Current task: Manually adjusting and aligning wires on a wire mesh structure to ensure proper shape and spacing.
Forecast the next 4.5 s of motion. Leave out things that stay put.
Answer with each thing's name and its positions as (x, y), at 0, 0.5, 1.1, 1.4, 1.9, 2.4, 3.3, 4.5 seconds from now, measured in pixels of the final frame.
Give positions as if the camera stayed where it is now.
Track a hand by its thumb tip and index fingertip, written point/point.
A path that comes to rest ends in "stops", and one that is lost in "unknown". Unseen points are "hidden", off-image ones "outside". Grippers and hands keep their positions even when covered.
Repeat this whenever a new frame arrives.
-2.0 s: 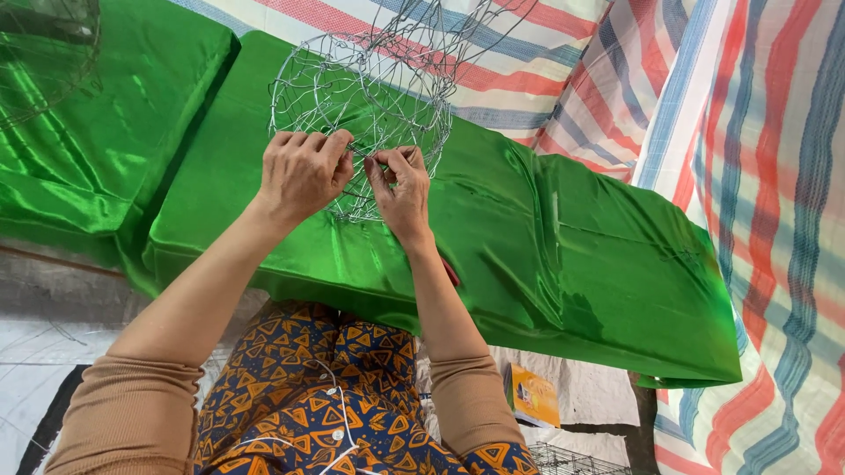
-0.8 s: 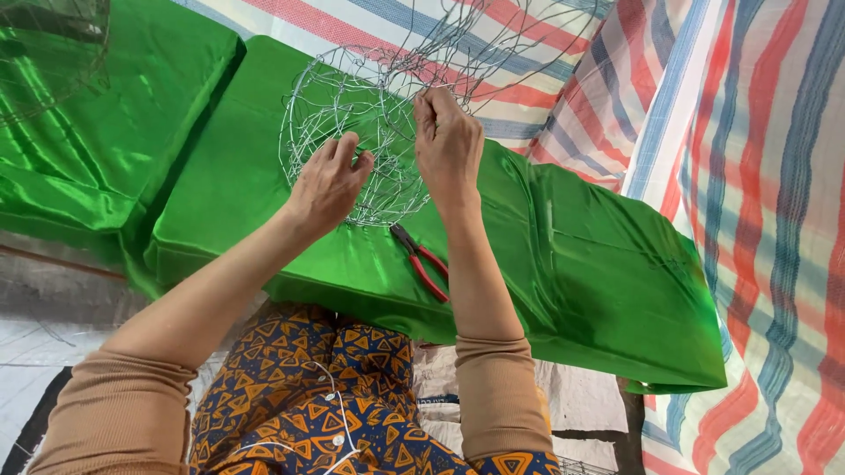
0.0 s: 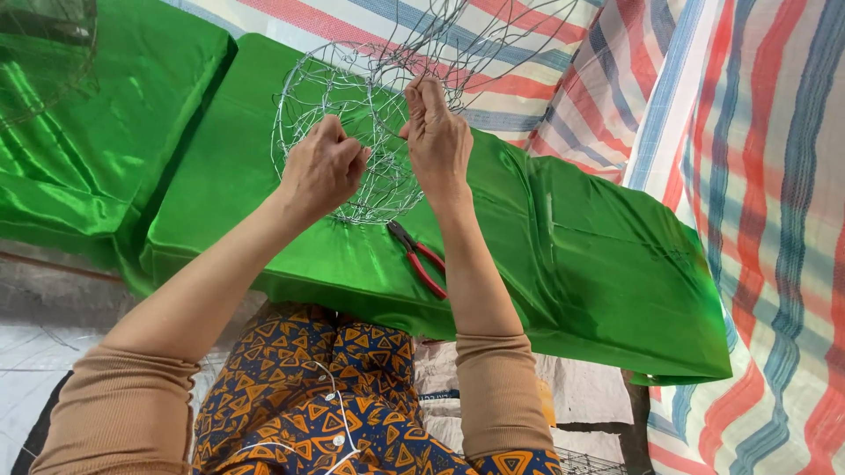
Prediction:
silver wire mesh frame: (367, 125) (372, 125) (373, 126) (370, 128) (372, 125) (369, 122) (364, 113) (370, 109)
left hand: (365, 147)/(346, 163) (369, 147)/(345, 156) (369, 147)/(351, 150) (360, 146)/(346, 150) (346, 142)/(343, 133) (328, 189)/(326, 178) (326, 171)/(325, 170) (364, 135)/(369, 120)
right hand: (409, 94)/(410, 96) (421, 110)/(428, 87) (420, 134)/(421, 107) (401, 127)/(404, 111) (410, 108)/(411, 101) (413, 109)/(416, 119) (397, 126)/(436, 83) (385, 158)/(391, 134)

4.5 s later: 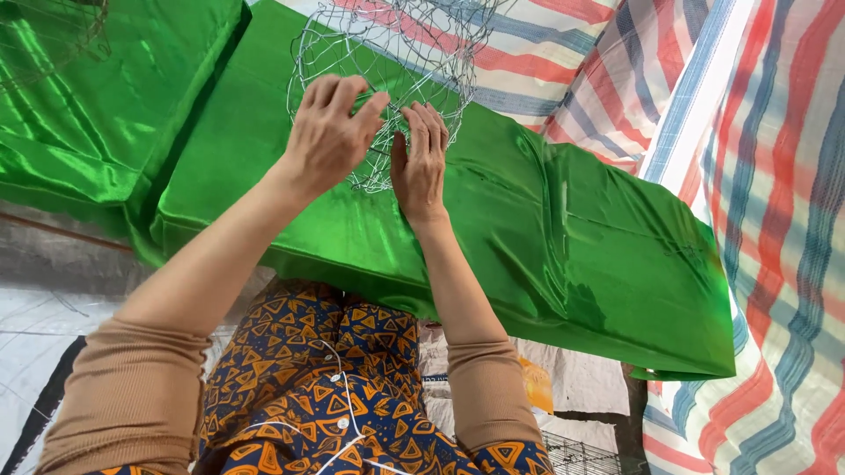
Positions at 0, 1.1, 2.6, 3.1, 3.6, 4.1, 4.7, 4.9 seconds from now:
silver wire mesh frame: (383, 82) (385, 83) (375, 99) (377, 101) (370, 98) (368, 98) (365, 89) (364, 92)
left hand: (376, 110)/(381, 94) (375, 95)/(367, 97) (378, 125)/(378, 122) (379, 127)/(380, 124) (380, 103)/(382, 104) (386, 82)/(385, 87) stops
right hand: (397, 136)/(404, 109) (402, 125)/(407, 128) (424, 156)/(422, 148) (395, 155)/(391, 148) (404, 151)/(409, 139) (396, 125)/(404, 115) (377, 163)/(388, 166) (378, 152)/(393, 143)

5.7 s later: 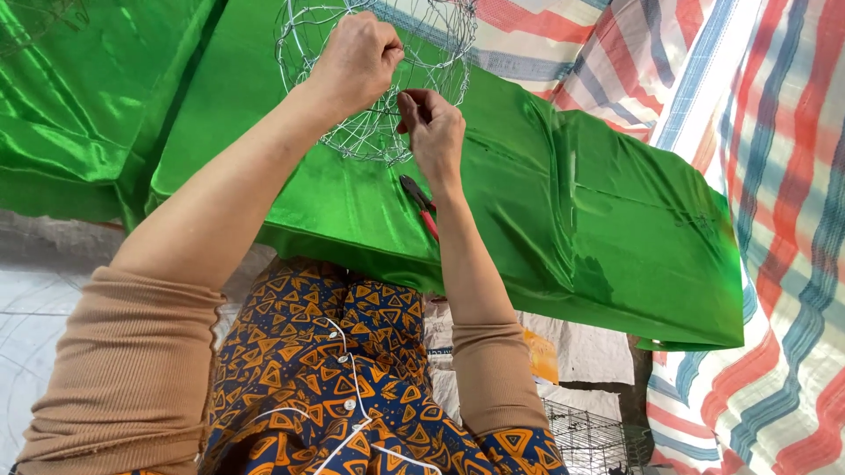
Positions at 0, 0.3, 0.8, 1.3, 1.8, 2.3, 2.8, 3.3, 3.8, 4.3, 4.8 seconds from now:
left hand: (395, 52)/(395, 55) (395, 58)/(395, 59) (393, 64)/(393, 67) (390, 66)/(389, 68) (389, 74)/(391, 80) (387, 82)/(390, 88) (387, 77)/(386, 79) (384, 78)/(386, 82) (386, 79)/(384, 83) (386, 62)/(389, 43) (363, 124)/(353, 102)
right hand: (401, 99)/(400, 101) (406, 104)/(406, 109) (404, 96)/(403, 97) (406, 104)/(405, 106) (439, 49)/(421, 57) (437, 69)/(431, 99) (439, 87)/(431, 76) (443, 93)/(436, 128) (447, 126)/(433, 162) (468, 80)/(448, 108) (456, 76)/(442, 103)

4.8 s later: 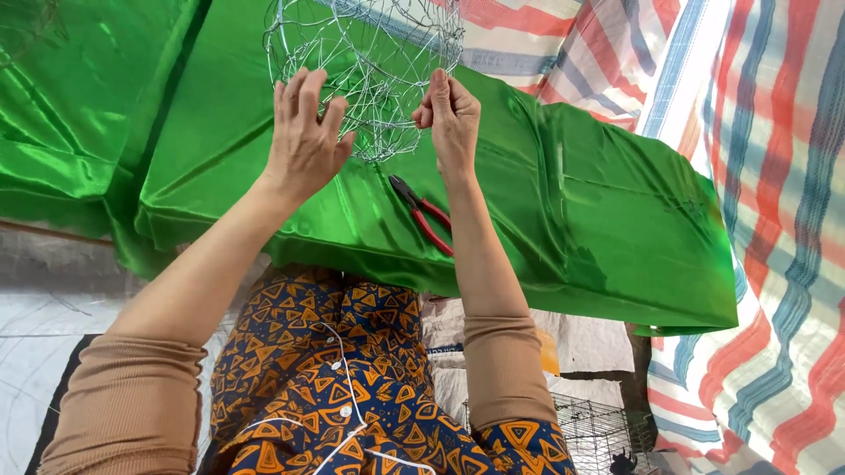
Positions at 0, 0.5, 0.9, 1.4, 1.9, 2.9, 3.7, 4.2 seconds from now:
left hand: (349, 128)/(337, 106) (349, 131)/(337, 105) (337, 124)/(336, 89) (340, 132)/(338, 102) (385, 80)/(366, 89) (374, 99)/(376, 95) (350, 131)/(339, 134) (355, 102)/(340, 110)
right hand: (437, 76)/(426, 104) (425, 75)/(409, 90) (425, 74)/(405, 86) (403, 87)/(397, 62) (395, 99)/(394, 59) (382, 101)/(379, 70) (406, 97)/(403, 96) (413, 100)/(426, 60)

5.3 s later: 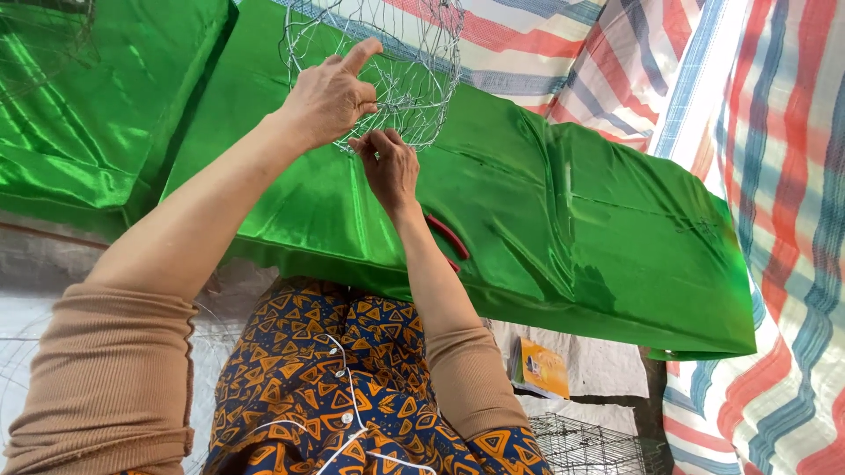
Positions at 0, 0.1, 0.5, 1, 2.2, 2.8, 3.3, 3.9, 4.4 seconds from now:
silver wire mesh frame: (374, 53) (373, 50) (376, 64) (377, 66) (374, 66) (376, 64) (376, 63) (373, 70) (370, 72)
left hand: (370, 104)/(360, 109) (373, 109)/(360, 111) (372, 122)/(363, 123) (367, 125)/(360, 126) (368, 124)/(356, 128) (367, 133)/(354, 138) (374, 139)/(355, 127) (349, 130)/(352, 139) (350, 120)/(355, 132)
right hand: (353, 140)/(366, 147) (354, 145)/(367, 149) (406, 114)/(397, 111) (394, 141)/(390, 139) (380, 184)/(370, 167) (356, 172)/(345, 177) (350, 187)/(333, 189) (377, 208)/(361, 201) (431, 186)/(408, 180)

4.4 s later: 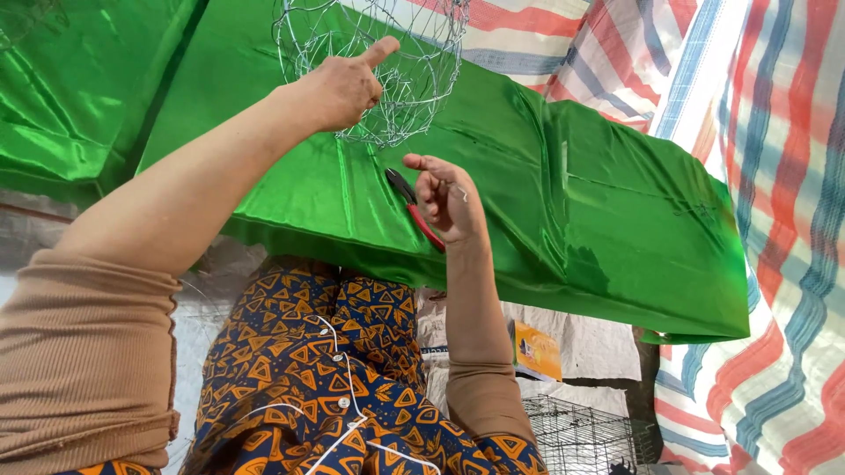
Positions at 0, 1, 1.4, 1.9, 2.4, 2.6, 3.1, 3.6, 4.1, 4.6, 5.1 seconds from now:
silver wire mesh frame: (371, 45) (372, 43) (374, 39) (373, 44) (472, 113) (484, 120) (381, 35) (365, 25) (365, 21) (372, 32) (377, 38)
left hand: (350, 97)/(355, 109) (348, 97)/(350, 105) (347, 103)/(348, 108) (355, 101)/(357, 106) (448, 148)/(455, 148) (465, 153)/(474, 154) (380, 93)/(376, 91) (373, 83)/(357, 86) (372, 79)/(355, 81) (373, 101)/(362, 102) (378, 131)/(361, 116)
right hand: (433, 165)/(410, 159) (359, 177)/(342, 180) (349, 182)/(336, 186) (367, 199)/(367, 195) (459, 225)/(445, 216) (476, 230)/(465, 219) (407, 168)/(406, 163) (389, 143)/(375, 142) (383, 140)/(373, 129) (354, 152)/(360, 149) (364, 148)/(370, 149)

